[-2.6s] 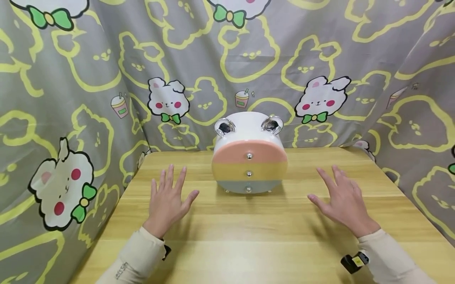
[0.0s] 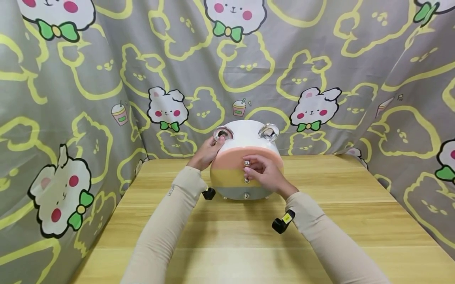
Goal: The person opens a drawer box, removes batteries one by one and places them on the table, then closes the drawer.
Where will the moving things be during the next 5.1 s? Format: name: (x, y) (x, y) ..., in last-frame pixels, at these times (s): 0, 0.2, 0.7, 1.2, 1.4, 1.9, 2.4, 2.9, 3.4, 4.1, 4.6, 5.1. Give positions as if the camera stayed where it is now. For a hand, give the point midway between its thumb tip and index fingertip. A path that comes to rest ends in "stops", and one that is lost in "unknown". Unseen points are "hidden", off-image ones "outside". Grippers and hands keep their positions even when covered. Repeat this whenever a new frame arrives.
pink drawer with silver knob: (247, 160) (248, 159) (250, 159) (250, 160) (249, 160) (249, 162) (251, 163) (250, 165) (251, 168) (251, 170) stops
right hand: (244, 165) (245, 164) (246, 163) (247, 164) (247, 164) (248, 166) (248, 169) (248, 173) (249, 177) (249, 183) (249, 185) (250, 187)

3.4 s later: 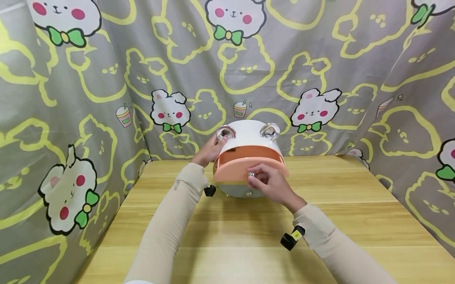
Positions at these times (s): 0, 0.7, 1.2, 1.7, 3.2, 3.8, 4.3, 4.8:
pink drawer with silver knob: (251, 167) (251, 170) (251, 171) (251, 172) (252, 174) (251, 175) stops
right hand: (249, 177) (249, 182) (249, 184) (249, 186) (250, 189) (250, 191) (255, 180) (250, 155)

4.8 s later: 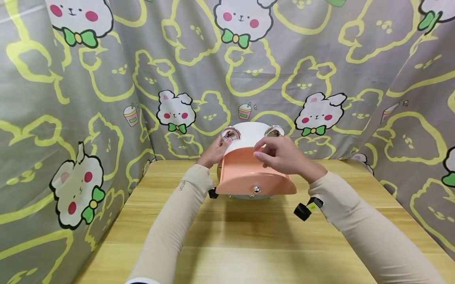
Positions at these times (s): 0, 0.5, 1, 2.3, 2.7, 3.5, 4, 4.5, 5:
right hand: (255, 156) (254, 157) (249, 160) (235, 184) (235, 185) (244, 179) (247, 176) stops

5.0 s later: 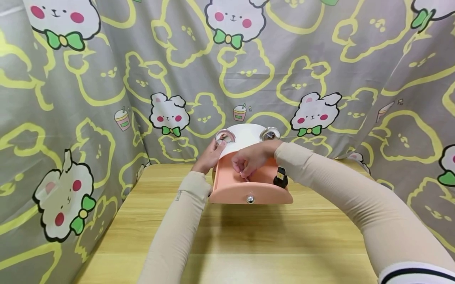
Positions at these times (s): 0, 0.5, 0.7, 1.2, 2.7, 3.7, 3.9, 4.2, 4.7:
red and black battery: (245, 177) (246, 175) (247, 173) (254, 170) (289, 164) (298, 177) (300, 179) (302, 184) (305, 192)
right hand: (241, 176) (243, 173) (244, 171) (251, 167) (287, 161) (298, 173) (300, 175) (303, 180) (305, 188)

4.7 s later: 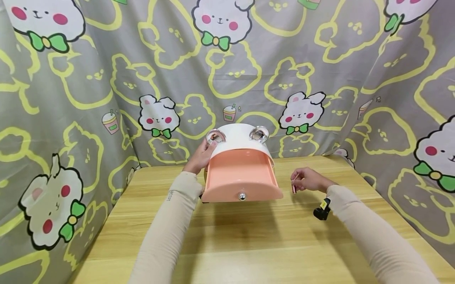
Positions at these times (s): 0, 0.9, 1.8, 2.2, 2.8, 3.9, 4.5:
red and black battery: (294, 188) (297, 198) stops
right hand: (294, 184) (297, 194) (297, 196) (297, 196) (297, 197) (294, 178) (284, 155)

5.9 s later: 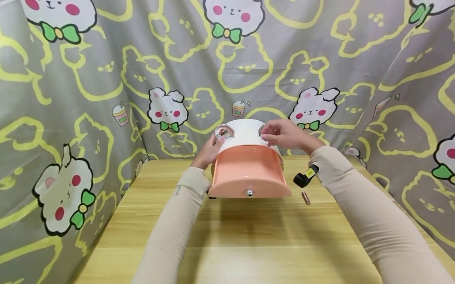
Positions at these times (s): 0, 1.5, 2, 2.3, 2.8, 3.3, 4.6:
right hand: (263, 137) (243, 139) (241, 149) (239, 160) (239, 170) (238, 178) (235, 191)

